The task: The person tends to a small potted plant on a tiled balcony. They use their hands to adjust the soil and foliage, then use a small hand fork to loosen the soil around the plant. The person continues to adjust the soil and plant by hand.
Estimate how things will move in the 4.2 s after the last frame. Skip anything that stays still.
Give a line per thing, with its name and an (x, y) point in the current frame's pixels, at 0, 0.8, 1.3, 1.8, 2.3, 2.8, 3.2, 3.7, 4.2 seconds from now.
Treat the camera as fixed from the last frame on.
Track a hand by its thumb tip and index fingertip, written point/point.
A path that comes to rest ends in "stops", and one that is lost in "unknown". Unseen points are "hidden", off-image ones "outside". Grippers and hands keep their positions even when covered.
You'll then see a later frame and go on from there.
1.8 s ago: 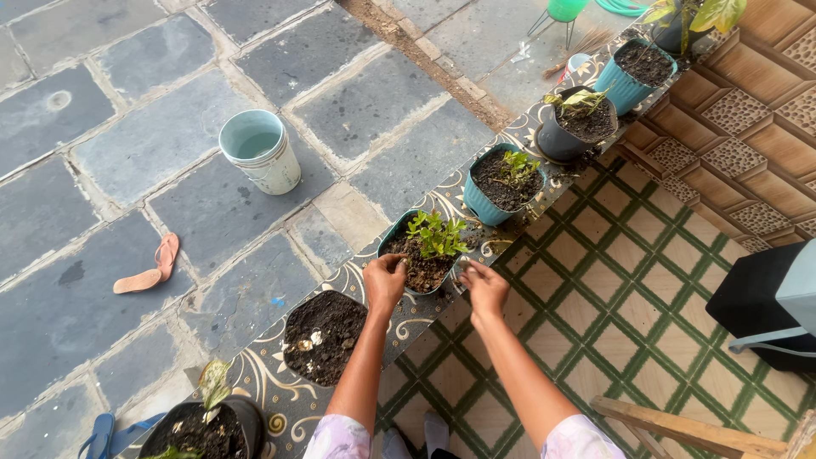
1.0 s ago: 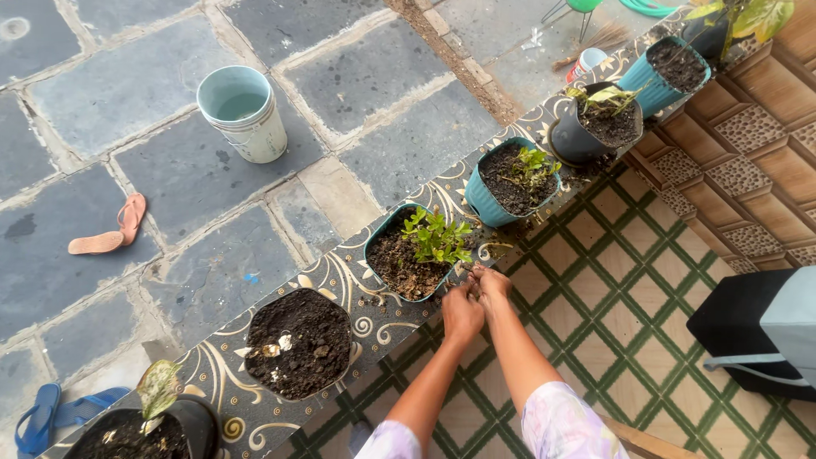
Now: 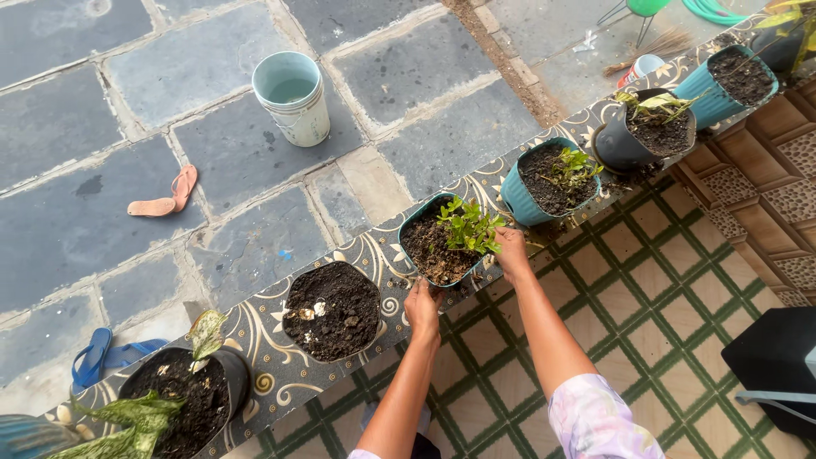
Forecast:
left hand: (421, 280)/(424, 275) (465, 262)/(424, 218) (460, 228)/(444, 219) (465, 229)/(448, 222) (423, 259)/(426, 230) (435, 268)/(436, 231) (422, 242)/(429, 236) (429, 231)/(432, 223) (424, 225)/(432, 218)
right hand: (487, 227)/(480, 232) (487, 244)/(484, 238) (483, 247)/(483, 235) (478, 236)/(479, 233) (482, 251)/(490, 237) (453, 268)/(469, 245) (464, 254)/(469, 245) (467, 255)/(471, 245) (442, 254)/(450, 241)

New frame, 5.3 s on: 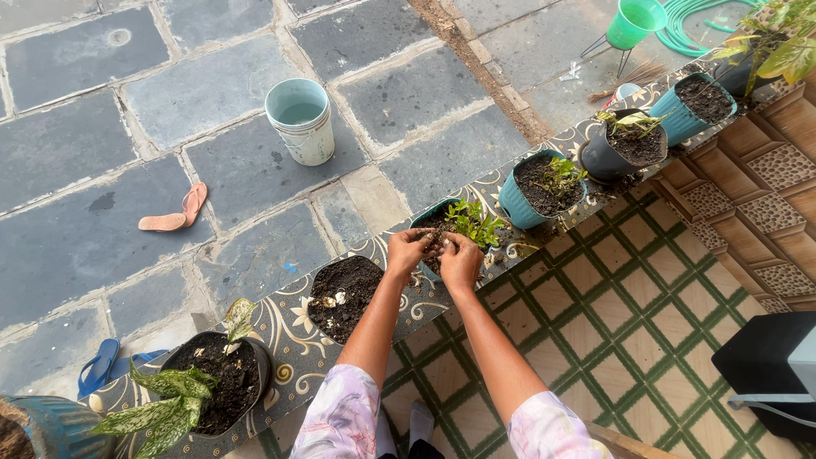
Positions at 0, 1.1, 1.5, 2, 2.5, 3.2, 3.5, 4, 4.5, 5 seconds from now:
left hand: (429, 238)/(433, 234) (427, 222)/(440, 230) (436, 223)/(442, 225) (429, 243)/(432, 233) (422, 244)/(422, 232) (437, 258)/(437, 250) (481, 280)/(481, 267) (499, 255)/(490, 246) (506, 255)/(495, 243) (436, 264)/(431, 236)
right hand: (445, 240)/(444, 235) (439, 244)/(443, 240) (453, 236)/(440, 238) (447, 249)/(441, 238) (442, 251)/(439, 239) (448, 260)/(446, 252) (493, 275)/(492, 268) (506, 247)/(500, 244) (510, 244)/(501, 237) (463, 260)/(476, 250)

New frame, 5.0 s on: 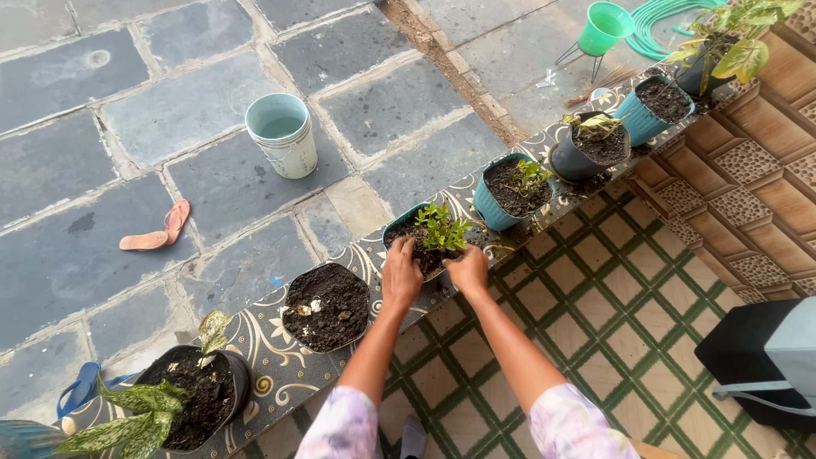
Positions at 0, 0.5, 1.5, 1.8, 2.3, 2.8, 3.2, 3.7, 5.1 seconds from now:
left hand: (415, 264)/(409, 237) (411, 270)/(417, 249) (402, 239)/(414, 226) (414, 239)/(416, 227) (410, 243)/(412, 235) (412, 242)/(414, 232) (421, 241)/(424, 236) (423, 250)/(421, 248) (435, 265)/(437, 257)
right hand: (442, 260)/(456, 250) (430, 274)/(437, 259) (452, 252)/(451, 247) (451, 253)/(455, 246) (450, 256)/(465, 241) (450, 246)/(460, 238) (463, 253)/(455, 248) (442, 259)/(445, 253) (446, 266)/(445, 260)

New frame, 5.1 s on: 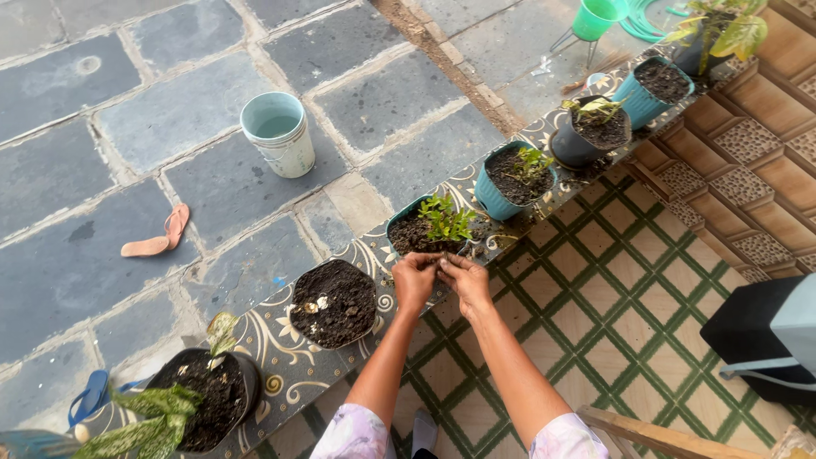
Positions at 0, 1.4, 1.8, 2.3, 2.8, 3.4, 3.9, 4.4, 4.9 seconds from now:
left hand: (435, 263)/(436, 255) (407, 260)/(408, 250) (395, 267)/(390, 260) (419, 275)/(385, 232) (420, 289)/(389, 222) stops
right hand: (446, 263)/(444, 257) (452, 259)/(465, 242) (442, 282)/(459, 266) (440, 291)/(453, 259) (445, 284)/(455, 256) (438, 283)/(444, 267) (427, 285)/(440, 267) (422, 287)/(433, 275) (421, 285)/(422, 287)

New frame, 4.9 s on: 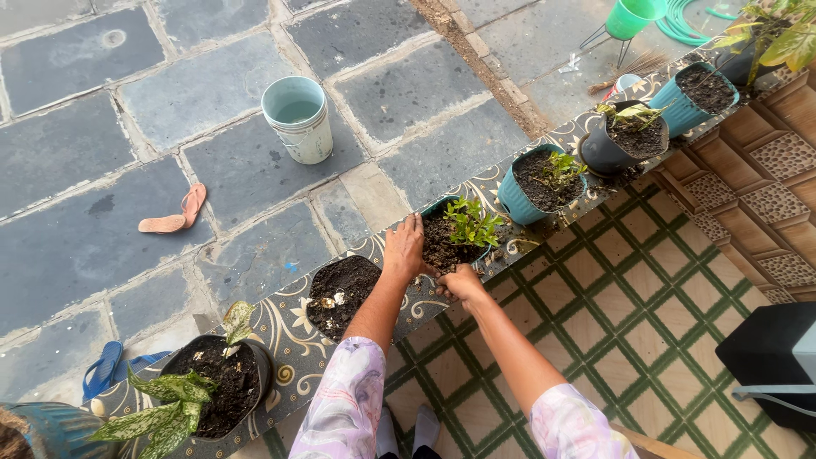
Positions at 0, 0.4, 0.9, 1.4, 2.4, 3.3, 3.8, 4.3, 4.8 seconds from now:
left hand: (434, 279)/(413, 211) (432, 279)/(413, 212) (433, 279)/(414, 211) (422, 268)/(414, 211) (432, 276)/(419, 214) (438, 246)/(440, 243) (475, 259)/(473, 255) (488, 241)/(483, 240) (502, 247)/(496, 239)
right hand: (439, 278)/(440, 280) (441, 259)/(443, 263) (448, 240)/(446, 244) (431, 252)/(431, 235) (446, 238)/(444, 242) (458, 251)/(453, 246) (486, 256)/(487, 251) (493, 247)/(496, 244) (499, 237)/(497, 232)

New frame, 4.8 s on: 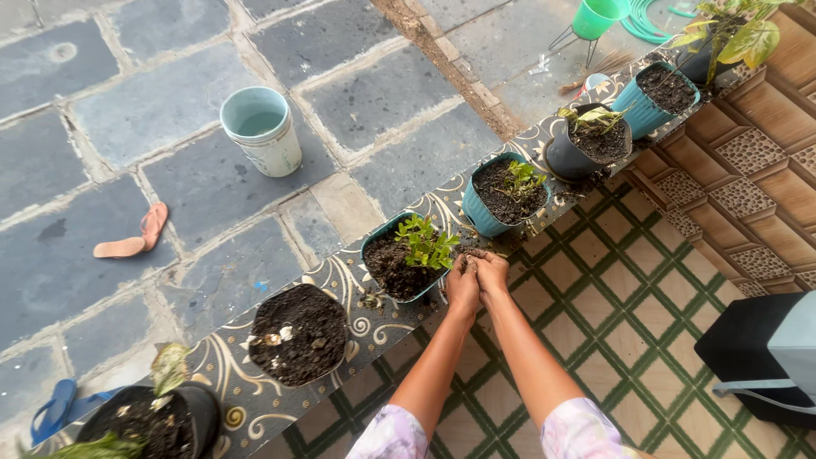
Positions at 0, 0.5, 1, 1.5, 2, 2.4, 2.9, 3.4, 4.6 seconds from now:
left hand: (471, 264)/(465, 255) (399, 282)/(389, 257) (392, 296)/(364, 237) stops
right hand: (468, 253)/(466, 248) (423, 276)/(422, 269) (393, 253)/(386, 235) (383, 258)/(380, 251) (395, 266)/(383, 250) (396, 285)/(382, 259) (396, 260)/(388, 248) (403, 233)/(393, 221) (395, 252)/(399, 243)

